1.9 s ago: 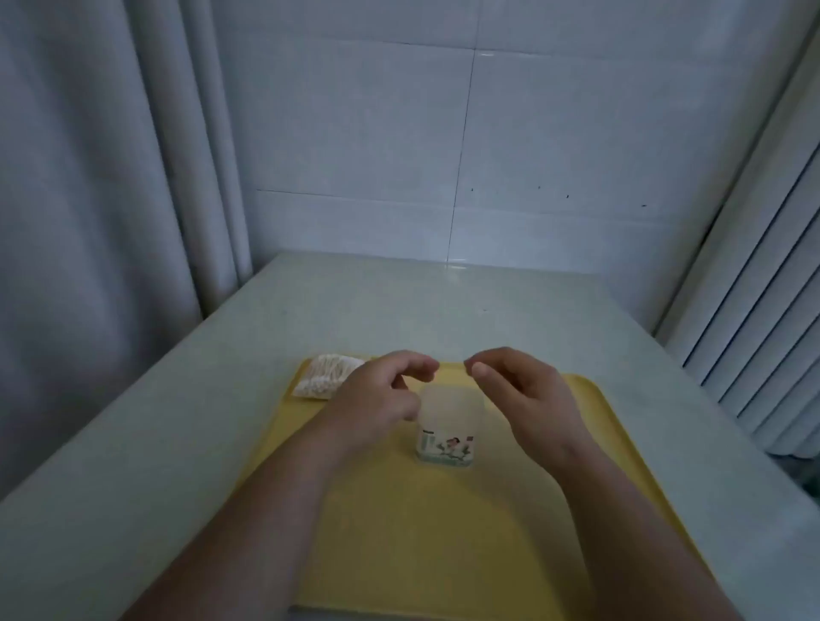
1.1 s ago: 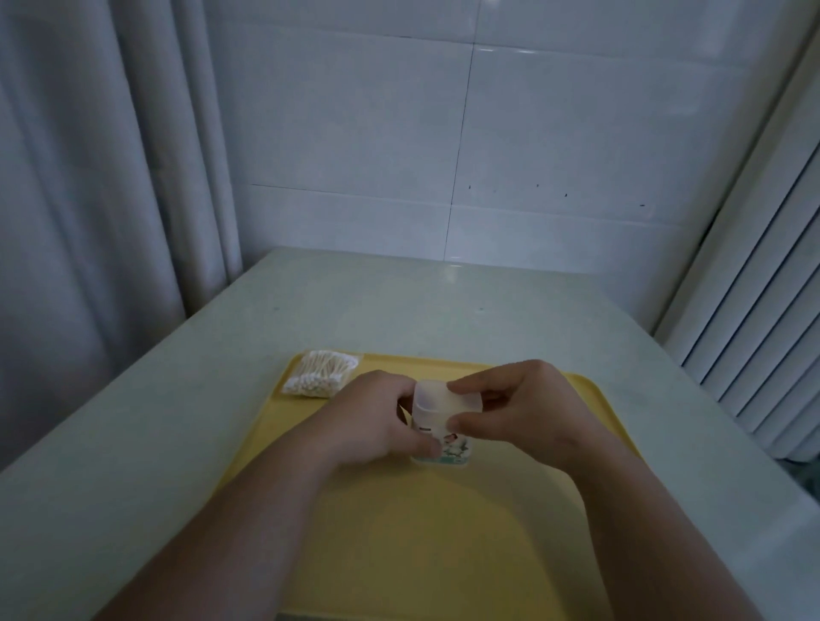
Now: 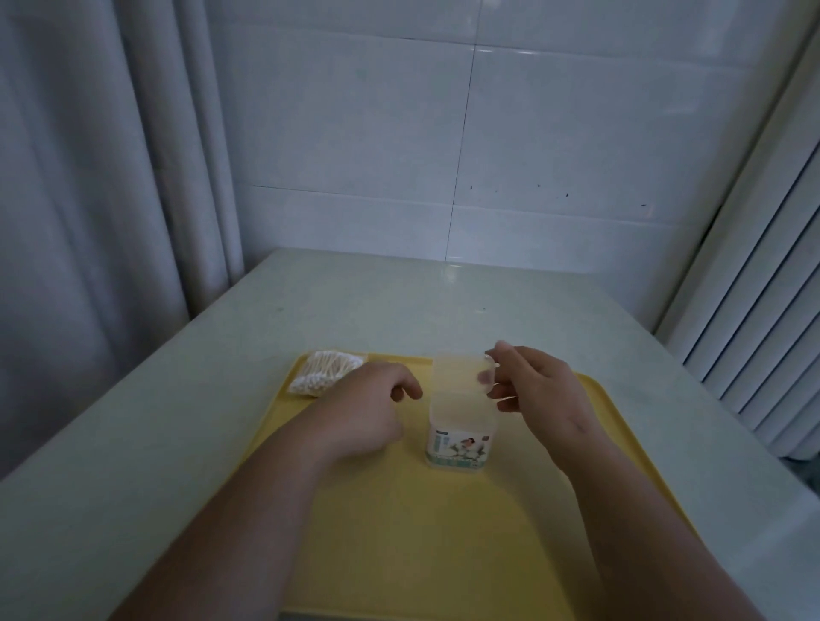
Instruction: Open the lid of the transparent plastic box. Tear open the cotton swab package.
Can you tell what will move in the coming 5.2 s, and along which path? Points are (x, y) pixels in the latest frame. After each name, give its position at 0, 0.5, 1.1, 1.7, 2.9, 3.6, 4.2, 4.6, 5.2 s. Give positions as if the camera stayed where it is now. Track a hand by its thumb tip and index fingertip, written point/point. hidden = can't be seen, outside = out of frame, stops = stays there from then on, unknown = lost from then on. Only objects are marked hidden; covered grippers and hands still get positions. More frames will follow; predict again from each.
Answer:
plastic cotton swab package: (325, 371) (332, 362) (370, 319) (395, 337) (474, 305) (470, 306) (462, 307) (460, 306) (461, 313)
left hand: (389, 419)/(421, 391) (386, 403)/(358, 374) (365, 327)/(360, 308) (359, 337)/(362, 300) (441, 340)/(448, 316) (464, 357)/(452, 324) (455, 347)/(440, 347) (442, 342)/(437, 348) (430, 338)/(429, 343)
right hand: (502, 343)/(482, 358) (512, 335)/(492, 350) (514, 332)/(499, 344) (514, 333)/(502, 329) (486, 328)/(485, 338) (475, 342)/(473, 349) (468, 342)/(461, 351) (467, 342)/(459, 351) (469, 345)/(464, 358)

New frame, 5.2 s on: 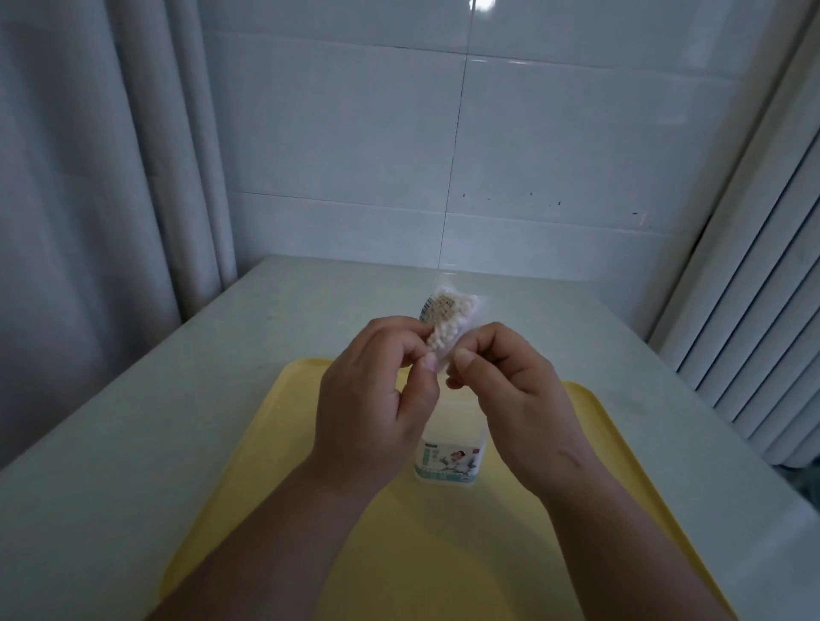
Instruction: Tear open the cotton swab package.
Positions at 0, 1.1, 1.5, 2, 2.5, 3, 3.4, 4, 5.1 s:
plastic cotton swab package: (448, 323) (432, 338) (450, 327) (448, 333) (457, 350) (467, 354) (461, 360) (458, 362) (463, 348)
left hand: (418, 348)/(418, 353) (398, 328)/(396, 322) (387, 312)/(390, 350) (419, 343)/(413, 344) (427, 353)/(437, 344) (429, 356)/(433, 349) (431, 367)/(433, 370) (419, 366)/(422, 375) (423, 359)/(429, 367)
right hand: (458, 355)/(454, 368) (467, 339)/(464, 361) (500, 331)/(501, 355) (486, 372)/(482, 338) (481, 349)/(486, 353) (496, 347)/(501, 357) (486, 356)/(490, 362) (477, 384)/(482, 368) (490, 355)/(494, 352)

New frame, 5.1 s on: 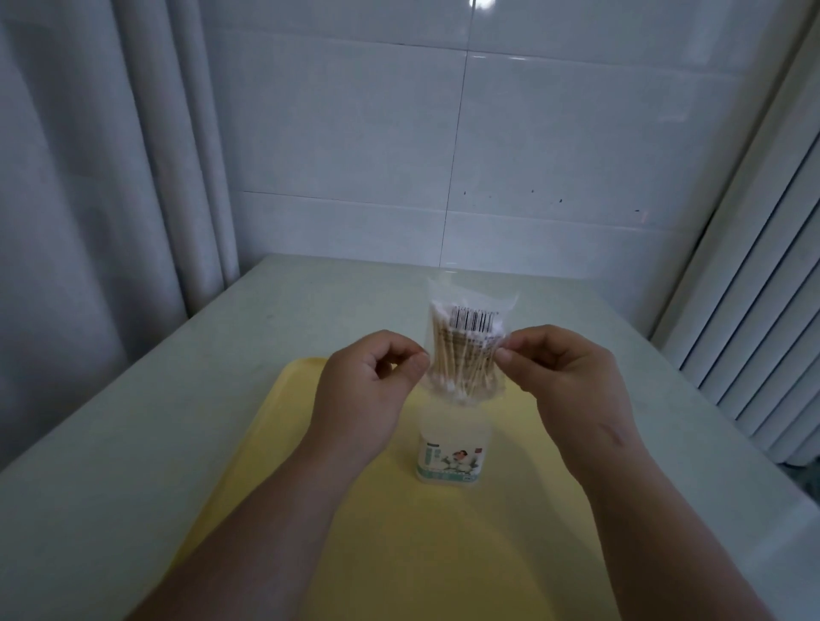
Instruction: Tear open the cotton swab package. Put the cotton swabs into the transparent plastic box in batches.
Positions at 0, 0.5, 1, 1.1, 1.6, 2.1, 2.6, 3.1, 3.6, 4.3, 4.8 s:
plastic cotton swab package: (465, 346) (463, 346) (430, 351) (421, 342) (435, 358) (438, 373) (440, 379) (429, 367) (433, 379) (429, 379) (417, 371)
left hand: (425, 357)/(431, 364) (419, 352)/(426, 363) (422, 355)/(426, 333) (419, 358)/(419, 323) (425, 340)/(419, 342) (418, 354)/(431, 343) (417, 365)/(437, 358) (418, 352)/(426, 347) (442, 378)/(434, 356) (442, 364)/(434, 346) (427, 348)/(419, 332)
right hand: (492, 352)/(496, 350) (492, 349)/(495, 352) (496, 342)/(490, 335) (499, 341)/(486, 336) (480, 349)/(480, 345) (476, 356)/(481, 353) (468, 356)/(475, 361) (464, 358)/(466, 348) (466, 361)/(462, 358) (461, 361)/(460, 358) (453, 367)/(455, 353)

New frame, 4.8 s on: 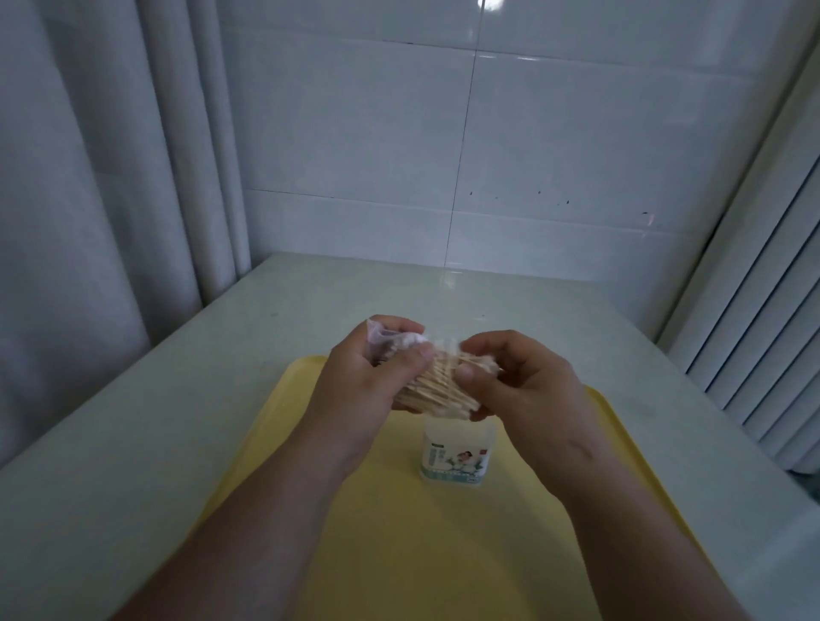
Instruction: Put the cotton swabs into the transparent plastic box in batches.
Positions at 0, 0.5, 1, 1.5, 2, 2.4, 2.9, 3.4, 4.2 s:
plastic cotton swab package: (423, 371) (423, 369) (418, 367) (418, 368) (421, 367) (416, 365) (386, 346) stops
bunch of cotton swabs: (464, 368) (479, 358) (474, 362) (481, 365) (487, 368) (487, 367) (515, 356) (489, 400) (476, 404)
left hand: (433, 348)/(426, 332) (441, 363)/(429, 332) (439, 362)/(426, 334) (443, 362)/(426, 341) (442, 366)/(431, 342) (440, 363)/(425, 341) (403, 340)/(386, 322) stops
right hand: (460, 367)/(462, 354) (480, 351)/(481, 347) (475, 352)/(464, 355) (489, 336)/(467, 344) (483, 357)/(472, 363) (485, 360)/(473, 356) (523, 353)/(516, 346) (496, 389)/(487, 387) (473, 396)/(459, 377)

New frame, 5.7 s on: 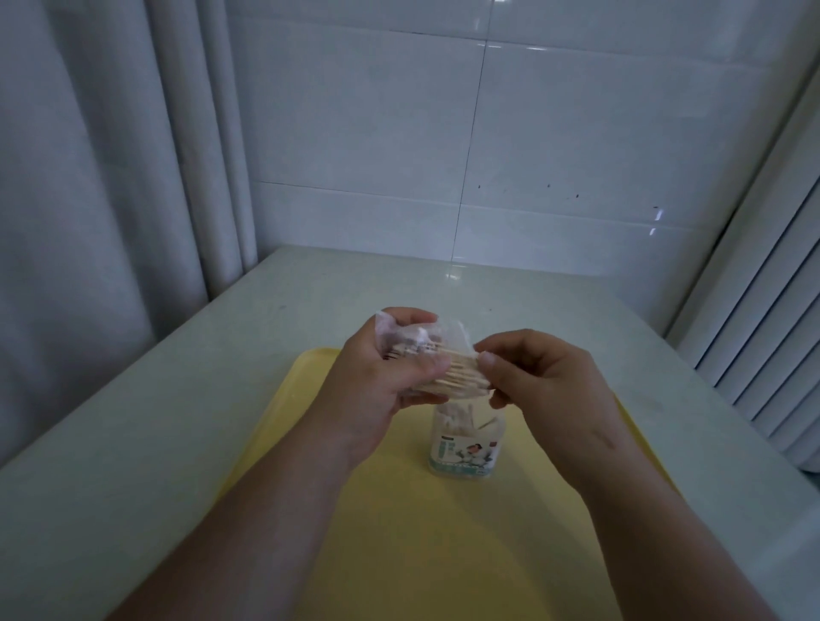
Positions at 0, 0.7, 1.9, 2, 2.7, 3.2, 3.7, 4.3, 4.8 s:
plastic cotton swab package: (428, 356) (436, 360) (431, 355) (429, 354) (425, 352) (424, 351) (413, 348) (391, 337) (394, 336)
bunch of cotton swabs: (466, 369) (481, 366) (480, 365) (491, 359) (502, 355) (498, 360) (498, 363) (547, 349) (517, 396)
left hand: (449, 364)/(438, 323) (460, 373)/(448, 337) (452, 364)/(439, 333) (447, 362)/(436, 330) (445, 363)/(434, 328) (446, 362)/(432, 331) (439, 354)/(429, 331) (406, 338)/(396, 316) (408, 337)/(398, 315)
right hand: (480, 355)/(474, 354) (489, 359)/(477, 354) (481, 356)/(480, 341) (491, 351)/(492, 338) (495, 349)/(497, 339) (492, 360)/(492, 350) (490, 365)/(492, 360) (552, 353)/(557, 345) (534, 399)/(515, 401)

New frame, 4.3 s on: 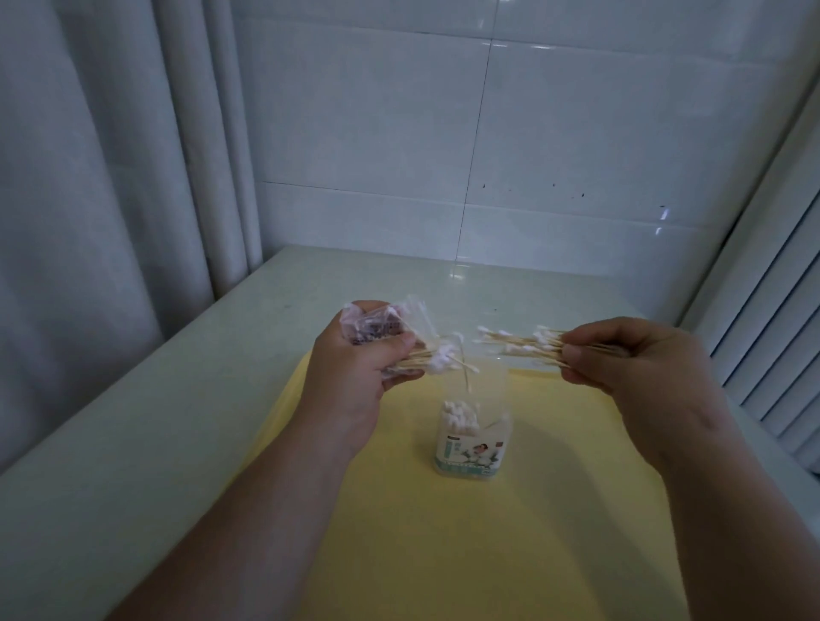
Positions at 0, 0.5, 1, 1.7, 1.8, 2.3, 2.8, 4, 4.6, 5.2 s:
plastic cotton swab package: (397, 337) (400, 335) (397, 333) (398, 332) (398, 332) (392, 330) (390, 329) (390, 328) (388, 329) (384, 366)
bunch of cotton swabs: (553, 348) (524, 395) (480, 422) (485, 414) (480, 416) (477, 412) (467, 420) (473, 413) (463, 429) (461, 428)
single cotton swab: (464, 368) (465, 380) (463, 380) (467, 381) (468, 381) (461, 377) (455, 374) (417, 425) stops
left hand: (412, 338)/(402, 315) (414, 337)/(404, 314) (409, 335)/(399, 314) (411, 333)/(402, 316) (410, 333)/(402, 314) (407, 331)/(397, 314) (404, 328)/(394, 312) (405, 326)/(393, 309) (404, 329)/(391, 315) (379, 369)/(367, 344)
right hand: (558, 353)/(564, 345) (540, 399)/(521, 401) (513, 408)/(471, 415) (490, 416)/(477, 398) (485, 414)/(469, 405) (490, 411)/(477, 384) (489, 411)/(468, 409) (440, 411)/(427, 399) (466, 412)/(456, 414) (467, 411)/(455, 413)

